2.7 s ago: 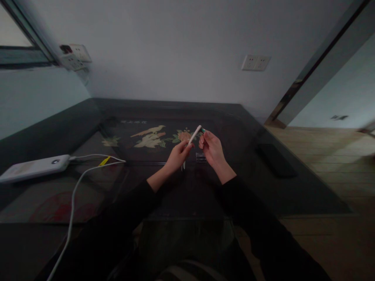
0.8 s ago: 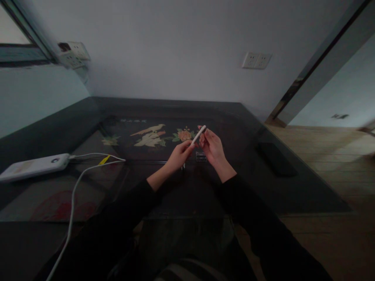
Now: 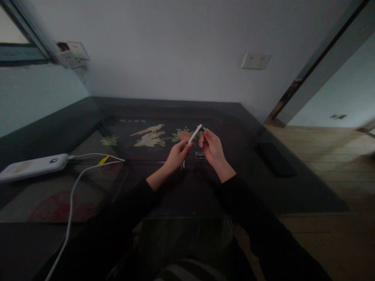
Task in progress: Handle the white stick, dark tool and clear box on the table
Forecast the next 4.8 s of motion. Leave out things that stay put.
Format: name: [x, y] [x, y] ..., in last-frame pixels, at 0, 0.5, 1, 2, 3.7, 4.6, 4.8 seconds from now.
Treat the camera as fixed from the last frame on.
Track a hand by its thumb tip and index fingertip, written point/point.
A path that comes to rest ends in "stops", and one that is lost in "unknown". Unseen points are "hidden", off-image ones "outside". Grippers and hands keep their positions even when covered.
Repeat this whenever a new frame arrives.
left hand: [192, 144]/[194, 146] [197, 145]/[197, 148] [191, 143]/[193, 145] [196, 145]/[197, 149] [195, 149]/[196, 133] [193, 148]/[195, 132] [195, 150]/[198, 134]

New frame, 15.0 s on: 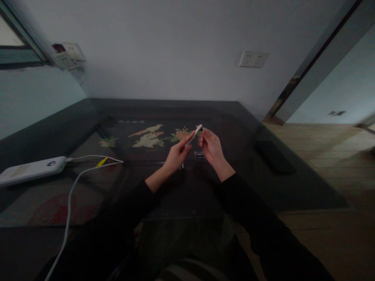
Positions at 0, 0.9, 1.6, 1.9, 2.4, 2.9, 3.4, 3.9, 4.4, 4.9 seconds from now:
white stick: [194, 135] [188, 131] [189, 133] [184, 131] [184, 131] [185, 131] [185, 131] [185, 132] [185, 131] [192, 133]
small dark metal tool: [203, 130] [199, 130] [187, 142] [185, 140] [187, 140] [189, 140] [187, 141] [187, 142] [187, 141] [203, 129]
left hand: [191, 147]/[194, 132] [190, 143]/[191, 137] [186, 146]/[187, 142] [186, 143]/[186, 140] [187, 144]/[186, 141] [189, 145]/[186, 141] [188, 144]/[187, 140] [190, 145]/[187, 140] [188, 145]/[187, 139] [189, 146]/[192, 130]
right hand: [202, 129]/[199, 133] [199, 129]/[195, 133] [185, 141]/[184, 145] [186, 140]/[186, 145] [187, 140]/[190, 143] [189, 139]/[194, 143] [190, 137]/[189, 144] [188, 137]/[186, 145] [188, 138]/[185, 143] [204, 125]/[199, 131]

